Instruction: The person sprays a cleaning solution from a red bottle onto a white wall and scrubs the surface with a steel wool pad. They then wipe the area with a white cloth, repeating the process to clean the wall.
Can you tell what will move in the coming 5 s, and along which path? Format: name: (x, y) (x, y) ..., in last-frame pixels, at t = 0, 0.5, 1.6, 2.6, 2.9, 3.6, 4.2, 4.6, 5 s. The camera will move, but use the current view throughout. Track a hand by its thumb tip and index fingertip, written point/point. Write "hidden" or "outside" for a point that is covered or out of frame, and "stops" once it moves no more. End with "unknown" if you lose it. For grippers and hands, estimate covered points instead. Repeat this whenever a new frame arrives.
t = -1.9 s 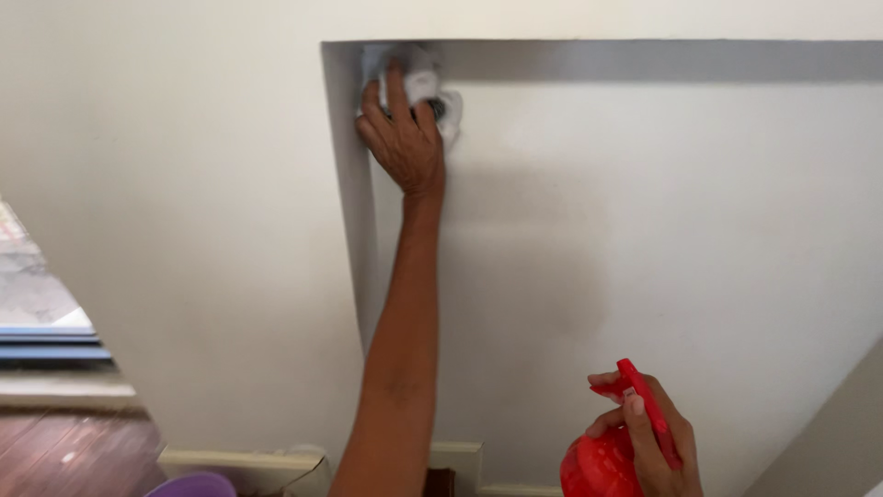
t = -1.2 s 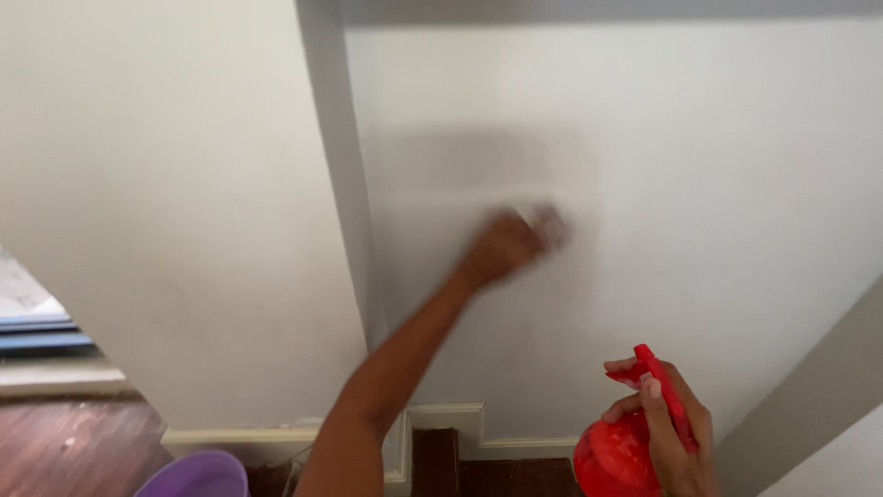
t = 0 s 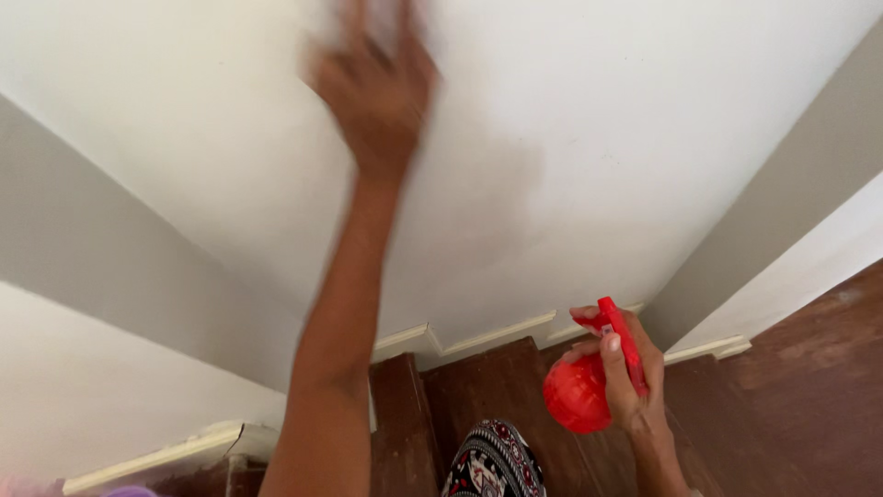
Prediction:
red spray bottle: (590, 376) (601, 378) (567, 372) (498, 384) (514, 386) (491, 453) (516, 480) (563, 463) (568, 475)
white cloth: (476, 266) (445, 282) (334, 157) (451, 368) (468, 363) (449, 426) (513, 393) (489, 331) (505, 341)
steel wool pad: hidden hidden hidden hidden hidden (452, 380) (481, 430) (472, 361) (527, 430)
left hand: (437, 100)/(438, 65) (433, 288)/(462, 283) (331, 186)/(340, 155) (465, 334)/(468, 318) (483, 341)/(485, 329) (441, 381)/(446, 379) (504, 401)/(512, 368) (482, 342)/(476, 327) (535, 407)/(561, 388)
right hand: (613, 329)/(593, 307) (618, 340)/(598, 321) (576, 333)/(562, 315) (486, 356)/(467, 335) (507, 348)/(498, 333) (502, 413)/(485, 388) (518, 450)/(512, 406) (581, 433)/(552, 393) (581, 426)/(557, 370)

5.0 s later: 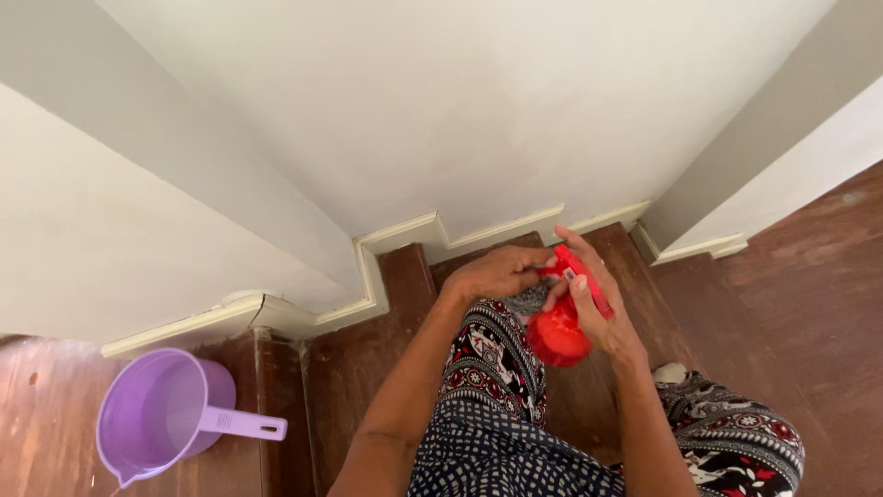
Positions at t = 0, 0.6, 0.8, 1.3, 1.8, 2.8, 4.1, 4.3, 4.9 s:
red spray bottle: (563, 316) (537, 284) (548, 298) (548, 282) (519, 261) (496, 232) (623, 216) (632, 213) (677, 198)
white cloth: (514, 215) (537, 225) (558, 236) (537, 256) (515, 232) (536, 221) (611, 198) (610, 187) (663, 162)
steel wool pad: (528, 297) (497, 256) (517, 270) (507, 301) (488, 301) (423, 290) (529, 132) (414, 174) (424, 155)
left hand: (538, 277)/(564, 260) (511, 238)/(520, 221) (542, 245)/(556, 239) (522, 269)/(523, 235) (495, 260)/(528, 270) (403, 261)/(430, 263) (530, 131)/(526, 125) (414, 171)/(408, 163) (431, 158)/(414, 151)
right hand: (580, 270)/(562, 231) (545, 263)/(529, 242) (548, 270)/(533, 247) (563, 240)/(550, 229) (492, 254)/(513, 216) (474, 215)/(480, 210) (619, 200)/(612, 184) (630, 197)/(622, 181) (678, 189)/(673, 171)

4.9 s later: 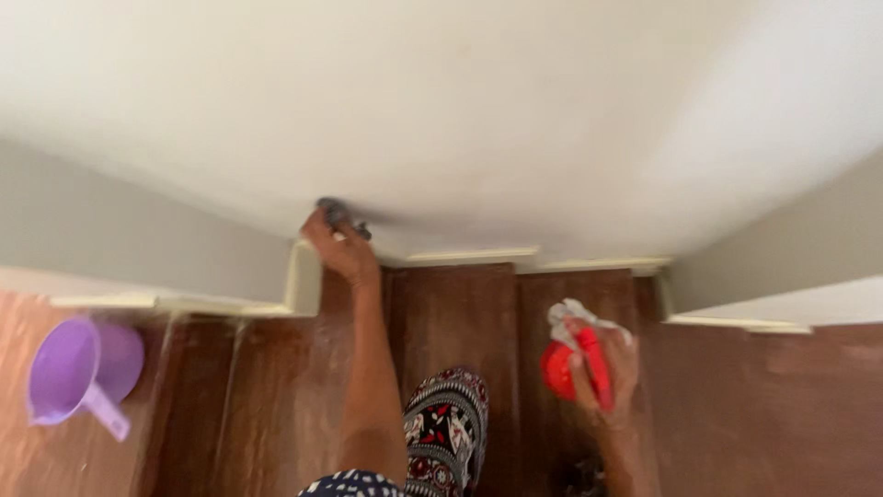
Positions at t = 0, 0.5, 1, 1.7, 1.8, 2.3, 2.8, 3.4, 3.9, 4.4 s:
red spray bottle: (571, 369) (789, 480) (799, 439) (676, 329) (652, 349) (589, 340) (575, 333) (604, 372) (599, 358) (595, 349)
white cloth: (573, 318) (810, 403) (805, 358) hidden hidden hidden hidden (607, 339) hidden hidden
steel wool pad: (339, 217) (560, 220) (587, 219) (523, 99) (395, 46) (408, 194) (411, 193) (599, 210) (611, 228) (620, 197)
left hand: (346, 221)/(328, 210) (555, 216)/(544, 203) (580, 226)/(586, 225) (501, 123)/(514, 109) (394, 81)/(397, 61) (409, 205)/(407, 190) (413, 205)/(411, 189) (603, 198)/(614, 191) (606, 199)/(616, 194) (609, 196)/(618, 187)
right hand: (577, 358)/(580, 332) (785, 459)/(793, 423) (796, 425)/(796, 377) (688, 297)/(675, 273) (671, 299)/(657, 278) (606, 289)/(602, 279) (587, 285)/(583, 273) (628, 327)/(619, 302) (616, 310)/(611, 288) (621, 303)/(611, 286)

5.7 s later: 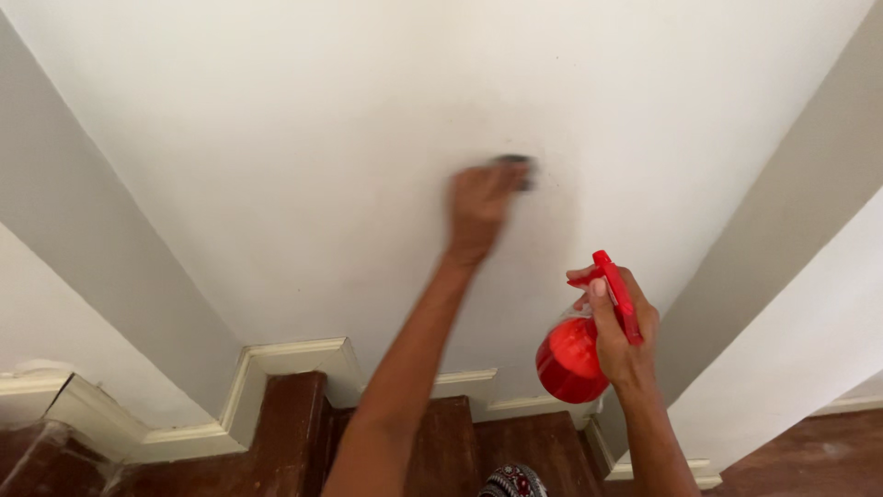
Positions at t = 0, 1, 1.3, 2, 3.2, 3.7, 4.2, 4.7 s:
red spray bottle: (579, 342) (583, 339) (573, 338) (566, 339) (583, 328) (562, 324) (576, 317) (586, 320)
steel wool pad: (516, 171) (610, 185) (421, 180) (481, 130) (545, 237) (442, 10) (509, 78) (551, 154)
left hand: (514, 182)/(516, 166) (601, 195)/(602, 184) (445, 180)/(448, 179) (506, 165)/(507, 149) (540, 242)/(547, 233) (444, 53)/(449, 19) (496, 117)/(505, 99) (527, 164)/(538, 155)
right hand: (597, 274)/(579, 273) (603, 274)/(585, 271) (590, 275)/(572, 273) (584, 271)/(567, 272) (592, 264)/(575, 264) (564, 261)/(556, 274) (583, 258)/(571, 253) (601, 244)/(580, 254)

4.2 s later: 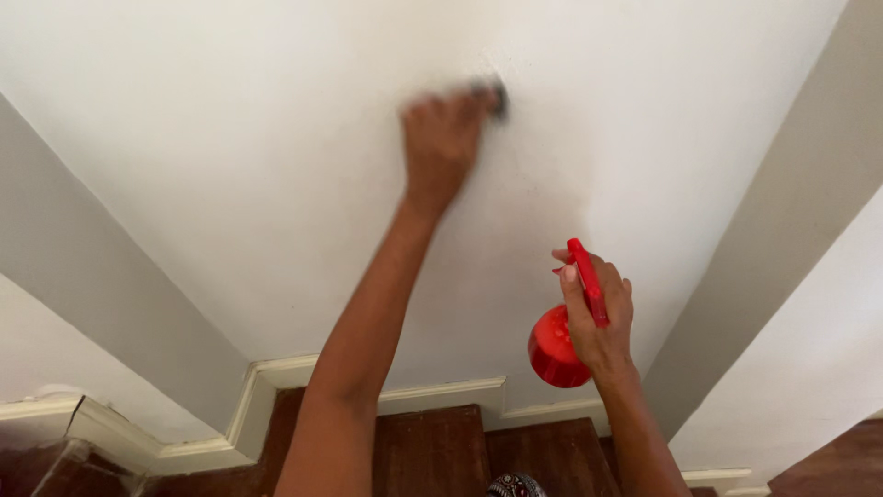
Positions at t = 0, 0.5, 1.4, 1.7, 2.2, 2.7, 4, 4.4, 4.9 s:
red spray bottle: (564, 329) (573, 331) (556, 342) (566, 345) (574, 347) (592, 359) (544, 371) (545, 365) (556, 371)
steel wool pad: (490, 99) (540, 169) (550, 233) (444, 126) (416, 124) (380, 103) (476, 286) (424, 163) (405, 152)
left hand: (480, 137)/(488, 119) (517, 179)/(527, 170) (540, 229)/(549, 213) (449, 162)/(449, 144) (437, 146)/(442, 137) (420, 136)/(423, 127) (472, 280)/(482, 268) (451, 214)/(449, 200) (441, 200)/(439, 183)
right hand: (567, 270)/(559, 265) (583, 256)/(567, 266) (574, 275)/(557, 278) (581, 279)/(566, 282) (584, 279)/(569, 285) (609, 291)/(593, 294) (545, 315)/(536, 311) (547, 313)/(539, 308) (559, 314)/(551, 311)

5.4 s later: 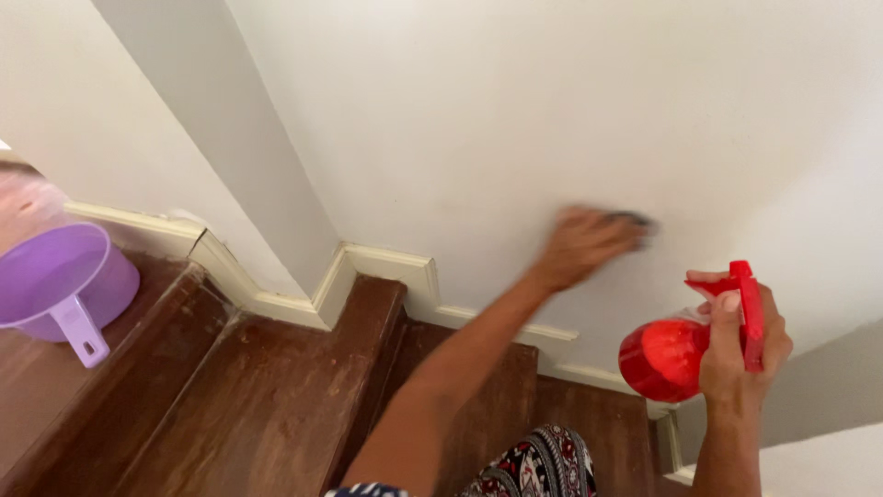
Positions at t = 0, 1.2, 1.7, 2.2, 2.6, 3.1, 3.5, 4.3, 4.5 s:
red spray bottle: (676, 345) (628, 326) (649, 335) (651, 341) (623, 337) (611, 337) (617, 344) (632, 366) (611, 388)
white cloth: hidden hidden (668, 389) hidden hidden hidden hidden hidden (594, 350)
steel wool pad: (632, 228) (575, 222) (401, 186) (468, 211) (490, 108) (547, 212) (557, 247) (500, 309) (558, 352)
left hand: (617, 247)/(629, 241) (564, 226)/(568, 218) (416, 186)/(413, 178) (474, 214)/(463, 195) (481, 127)/(475, 105) (530, 222)/(541, 210) (557, 258)/(576, 246) (500, 294)/(511, 282) (556, 339)/(571, 313)
right hand: (730, 292)/(706, 287) (658, 269)/(646, 263) (678, 275)/(666, 273) (676, 282)/(664, 274) (639, 281)/(628, 275) (619, 284)/(610, 277) (632, 293)/(620, 284) (652, 311)/(635, 298) (623, 332)/(609, 310)

